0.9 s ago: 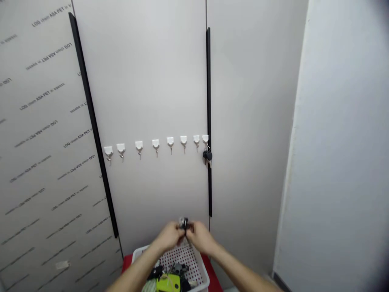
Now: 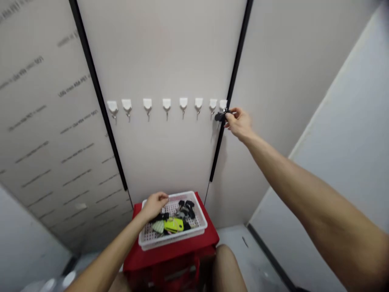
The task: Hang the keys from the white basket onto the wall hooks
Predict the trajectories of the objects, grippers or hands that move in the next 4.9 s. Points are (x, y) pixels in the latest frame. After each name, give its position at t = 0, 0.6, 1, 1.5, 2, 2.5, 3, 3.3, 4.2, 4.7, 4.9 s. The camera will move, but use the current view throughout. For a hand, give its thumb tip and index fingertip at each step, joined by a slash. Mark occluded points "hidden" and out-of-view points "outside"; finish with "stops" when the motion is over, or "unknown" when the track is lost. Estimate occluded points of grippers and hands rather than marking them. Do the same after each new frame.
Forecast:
key bunch with wide black heads: (222, 118) (193, 164) (185, 213) (185, 213) (185, 213) (183, 204) (188, 189) (209, 149) (222, 122) (220, 128) (220, 128)
left hand: (168, 203)/(169, 204) (164, 211)/(165, 210) (165, 199)/(166, 205) (160, 140)/(169, 164) (175, 175)/(177, 194) (181, 209)/(181, 198) (185, 189)/(187, 184) (205, 153)/(207, 147) (220, 136)/(218, 128) (190, 181)/(191, 175) (179, 210)/(181, 206)
right hand: (229, 113)/(228, 113) (198, 161)/(196, 161) (184, 197)/(188, 203) (194, 137)/(191, 160) (180, 177)/(187, 191) (184, 199)/(184, 203) (190, 183)/(190, 186) (215, 142)/(213, 142) (230, 113)/(226, 112) (213, 154)/(209, 149) (191, 208)/(188, 208)

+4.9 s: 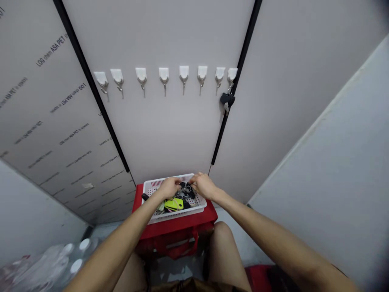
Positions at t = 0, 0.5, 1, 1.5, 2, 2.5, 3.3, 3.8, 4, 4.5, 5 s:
silver key bunch with black fob: hidden (182, 188) (189, 164) (210, 108) (218, 95) (215, 101) stops
small bunch of black-headed keys: hidden hidden (188, 186) (188, 186) (188, 186) (188, 186) (183, 171) (201, 96) (201, 91) (203, 93) (201, 97)
keychain with black strap and neon tag: (171, 204) (171, 204) (171, 204) (171, 204) (171, 204) (171, 204) (171, 204) (171, 204) (171, 204) (171, 204) (163, 203)
left hand: (180, 187)/(183, 184) (178, 191)/(180, 186) (190, 169)/(191, 161) (205, 109)/(207, 108) (215, 98)/(215, 95) (178, 178)/(181, 175) (185, 174)/(188, 165) (197, 91)/(200, 86) (201, 88)/(203, 85) (186, 130)/(184, 124) (149, 205)/(154, 198)
right hand: (192, 185)/(189, 185) (188, 186)/(188, 187) (192, 157)/(193, 158) (218, 94)/(218, 94) (225, 82)/(221, 82) (192, 178)/(188, 179) (183, 163)/(182, 167) (205, 79)/(204, 81) (209, 75)/(205, 77) (205, 105)/(202, 99) (163, 201)/(162, 196)

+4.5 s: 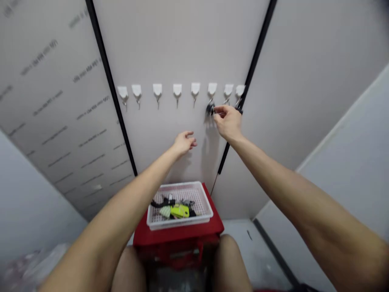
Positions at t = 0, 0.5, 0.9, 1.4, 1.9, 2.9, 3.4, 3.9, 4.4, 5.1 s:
keychain with black strap and neon tag: (176, 211) (169, 212) (171, 208) (197, 159) (198, 145) (187, 150) stops
black keys on long silver clasp: hidden hidden hidden hidden hidden (172, 214) (167, 196) (169, 188) (174, 176) (178, 145)
left hand: (194, 142)/(193, 136) (156, 213)/(161, 206) (172, 182)/(175, 173) (196, 108)/(189, 109) (198, 95)/(195, 97) (166, 211)/(172, 209) (162, 192)/(162, 192) (168, 184)/(169, 182) (168, 178)/(172, 178) (177, 138)/(176, 131)
right hand: (214, 120)/(211, 115) (169, 209)/(168, 204) (172, 192)/(169, 187) (197, 127)/(194, 130) (198, 112)/(195, 118) (178, 212)/(176, 215) (186, 189)/(187, 192) (170, 188)/(166, 184) (178, 171)/(175, 172) (176, 127)/(174, 134)

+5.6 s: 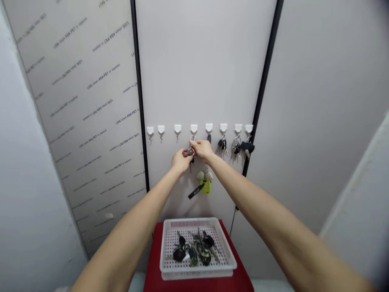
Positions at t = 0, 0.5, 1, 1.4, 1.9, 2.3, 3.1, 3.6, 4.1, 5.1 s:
key bunch with round brass ornament: (204, 255) (204, 255) (204, 255) (203, 251) (188, 226) (183, 220) (180, 214) (191, 210) (181, 201) (176, 152)
left hand: (191, 156)/(189, 150) (185, 233)/(187, 227) (191, 250)/(194, 244) (202, 253)/(204, 246) (185, 215)/(188, 221) (180, 203)/(183, 206) (176, 198)/(179, 199) (185, 203)/(183, 201) (185, 188)/(184, 191) (171, 151)/(172, 148)
right hand: (190, 141)/(189, 147) (204, 239)/(199, 237) (212, 236)/(206, 232) (209, 255)/(208, 253) (202, 241)/(195, 227) (188, 234)/(184, 229) (194, 197)/(193, 202) (195, 187)/(194, 190) (195, 189)/(193, 187) (180, 145)/(179, 143)

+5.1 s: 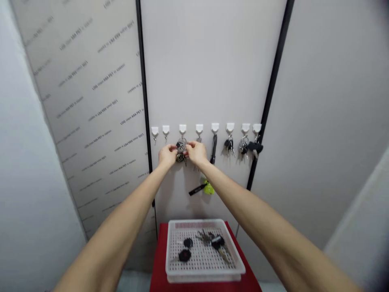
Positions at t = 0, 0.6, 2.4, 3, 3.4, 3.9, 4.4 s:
black and silver keys on metal clip: (215, 242) (212, 242) (165, 154) (166, 158) stops
black key with round black fob: (185, 251) (185, 251) (185, 251) (186, 251) (179, 218) (153, 147) (152, 148)
left hand: (176, 151)/(177, 148) (195, 253)/(198, 248) (161, 157)/(162, 156) (185, 256)/(185, 251) (181, 218)/(182, 209) (151, 142)/(150, 145) (152, 155)/(150, 157)
right hand: (186, 145)/(184, 143) (216, 239)/(213, 238) (171, 159)/(166, 153) (193, 251)/(187, 250) (182, 208)/(181, 210) (156, 138)/(153, 137) (158, 149)/(154, 141)

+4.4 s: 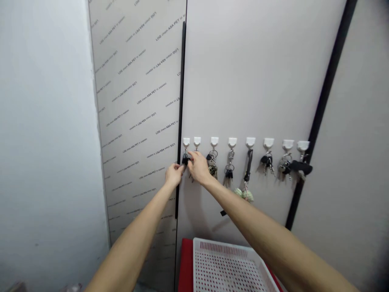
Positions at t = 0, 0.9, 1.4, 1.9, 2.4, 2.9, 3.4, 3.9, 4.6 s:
small bunch of black-headed keys: (267, 162) (267, 162) (267, 162) (267, 162) (267, 162) (267, 162) (267, 162) (267, 162) (280, 152)
black keys on long silver clasp: (229, 170) (229, 170) (229, 170) (229, 170) (229, 170) (234, 169) (238, 174) (260, 268) (260, 268)
key bunch with round brass ornament: (212, 164) (212, 164) (213, 163) (215, 145) (229, 247) (235, 282) stops
black and silver keys on metal clip: (196, 170) (196, 170) (196, 165) (195, 146) (199, 147) (212, 187) (224, 280) (234, 279) (234, 279)
black key with round black fob: (185, 160) (206, 162) (187, 158) (191, 129) (193, 133) (202, 170) hidden hidden hidden
left hand: (184, 167)/(181, 168) (269, 180)/(239, 149) (200, 170)/(190, 158) (193, 137)/(193, 133) (196, 141)/(195, 137) (206, 181)/(203, 176) (216, 275)/(224, 273) (253, 181)/(249, 177) (259, 161)/(263, 165)
right hand: (191, 161)/(187, 153) (265, 182)/(277, 150) (216, 166)/(217, 162) (217, 137)/(216, 145) (227, 233)/(230, 243) (238, 181)/(234, 176) (237, 172)/(232, 175) (280, 174)/(279, 167) (297, 148)/(298, 155)

